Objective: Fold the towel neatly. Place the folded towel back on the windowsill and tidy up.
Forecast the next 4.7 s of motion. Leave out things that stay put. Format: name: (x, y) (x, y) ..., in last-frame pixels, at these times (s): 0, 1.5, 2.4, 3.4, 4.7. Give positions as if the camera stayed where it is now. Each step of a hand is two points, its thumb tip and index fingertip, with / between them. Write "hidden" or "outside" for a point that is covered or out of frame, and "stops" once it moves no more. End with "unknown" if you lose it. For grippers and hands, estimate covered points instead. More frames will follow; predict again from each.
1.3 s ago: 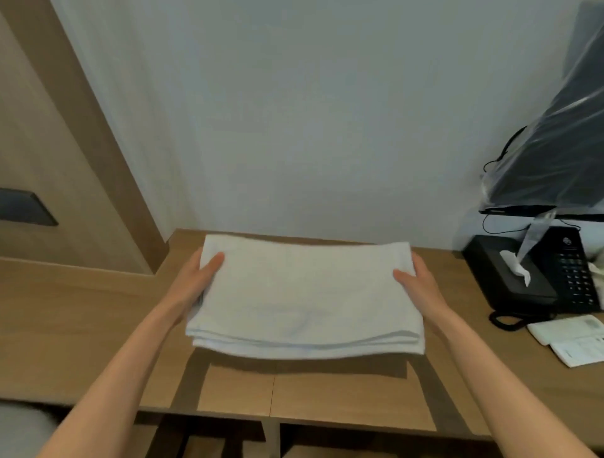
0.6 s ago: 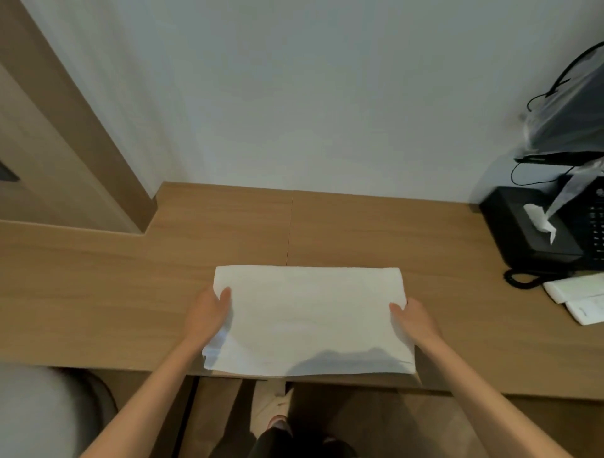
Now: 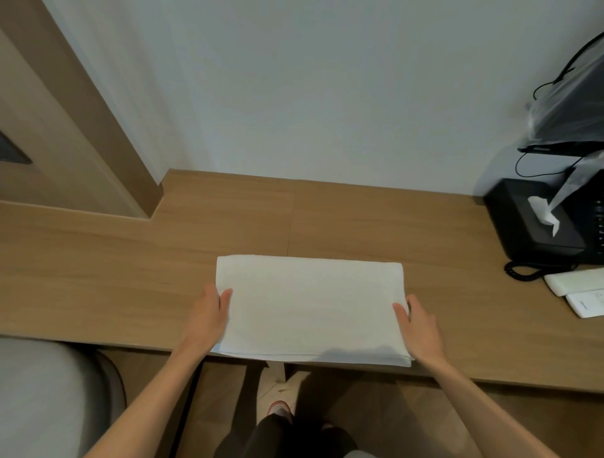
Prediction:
folded white towel: (311, 309) (318, 287) (317, 283) (306, 271) outside
left hand: (228, 289)/(222, 297) (245, 273)/(236, 286) (269, 260)/(262, 238) (233, 244)/(226, 248) outside
right hand: (395, 302)/(397, 304) (400, 293)/(405, 308) (367, 273)/(371, 252) (387, 254)/(397, 260) outside

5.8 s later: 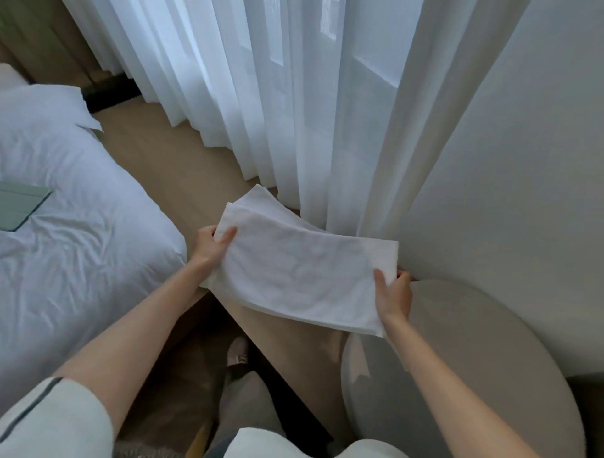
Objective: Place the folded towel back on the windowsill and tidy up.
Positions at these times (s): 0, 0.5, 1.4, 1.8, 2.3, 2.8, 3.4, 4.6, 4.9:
folded white towel: (302, 275) (274, 211) (283, 227) (285, 230) (282, 223) stops
left hand: (237, 225)/(231, 240) (234, 162)/(235, 170) (250, 195)/(249, 189) (277, 217)/(285, 209) (271, 207)/(278, 200) (293, 199)/(308, 192) (450, 367)/(497, 375) unknown
right hand: (378, 269)/(391, 275) (323, 221)/(334, 228) (321, 245)/(332, 239) (295, 232)/(306, 223) (306, 225)/(316, 216) (321, 236)/(332, 227) outside unknown

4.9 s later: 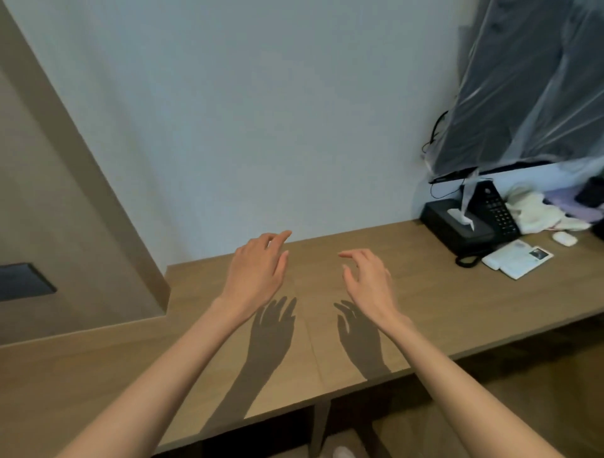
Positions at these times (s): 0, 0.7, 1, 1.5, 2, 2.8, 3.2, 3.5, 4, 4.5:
left hand: (285, 248)/(288, 227) (316, 218)/(313, 206) (253, 238)/(247, 230) outside unknown
right hand: (345, 267)/(340, 255) (362, 226)/(353, 218) (303, 232)/(292, 227) (105, 356)/(85, 350) outside unknown

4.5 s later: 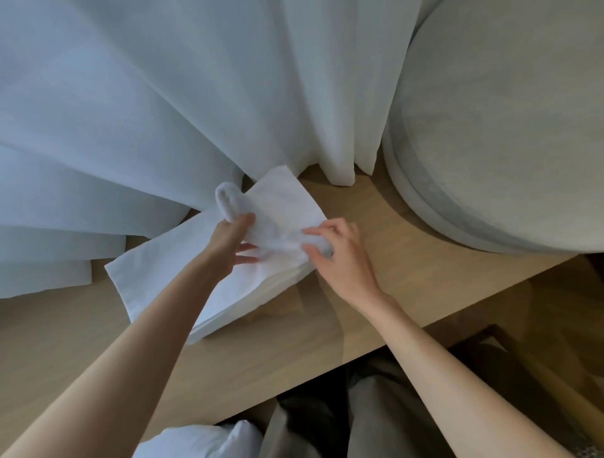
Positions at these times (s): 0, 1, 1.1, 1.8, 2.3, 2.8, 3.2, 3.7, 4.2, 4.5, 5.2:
folded white towel: (217, 257) (222, 255) (218, 257) (213, 256) (214, 259) (218, 248) (217, 260) (217, 251) (209, 253) (207, 245) (213, 264)
left hand: (255, 215)/(254, 220) (199, 265)/(169, 237) (171, 276)/(120, 261) (135, 294)/(130, 302) (256, 311)/(242, 262) (249, 283)/(240, 248) (263, 286)/(264, 252) (244, 301)/(246, 261) (238, 289)/(235, 253) (226, 280)/(229, 244) (264, 276)/(263, 246)
right hand: (305, 241)/(303, 225) (298, 196)/(315, 181) (276, 205)/(303, 188) (274, 221)/(295, 215) (304, 249)/(329, 245) (280, 278)/(282, 280) (271, 274)/(273, 275) (277, 293)/(281, 284) (254, 275)/(266, 273) (259, 276)/(263, 285) (302, 281)/(305, 283)

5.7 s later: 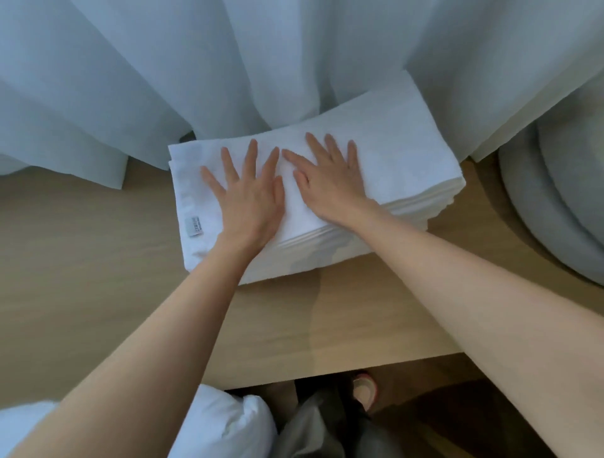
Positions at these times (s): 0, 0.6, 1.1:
folded white towel: (316, 170) (313, 189) (313, 190)
left hand: (276, 175)/(271, 145) (258, 203)/(242, 170) (262, 219)/(248, 182)
right hand: (297, 168)/(286, 147) (348, 174)/(357, 142) (370, 187)/(382, 151)

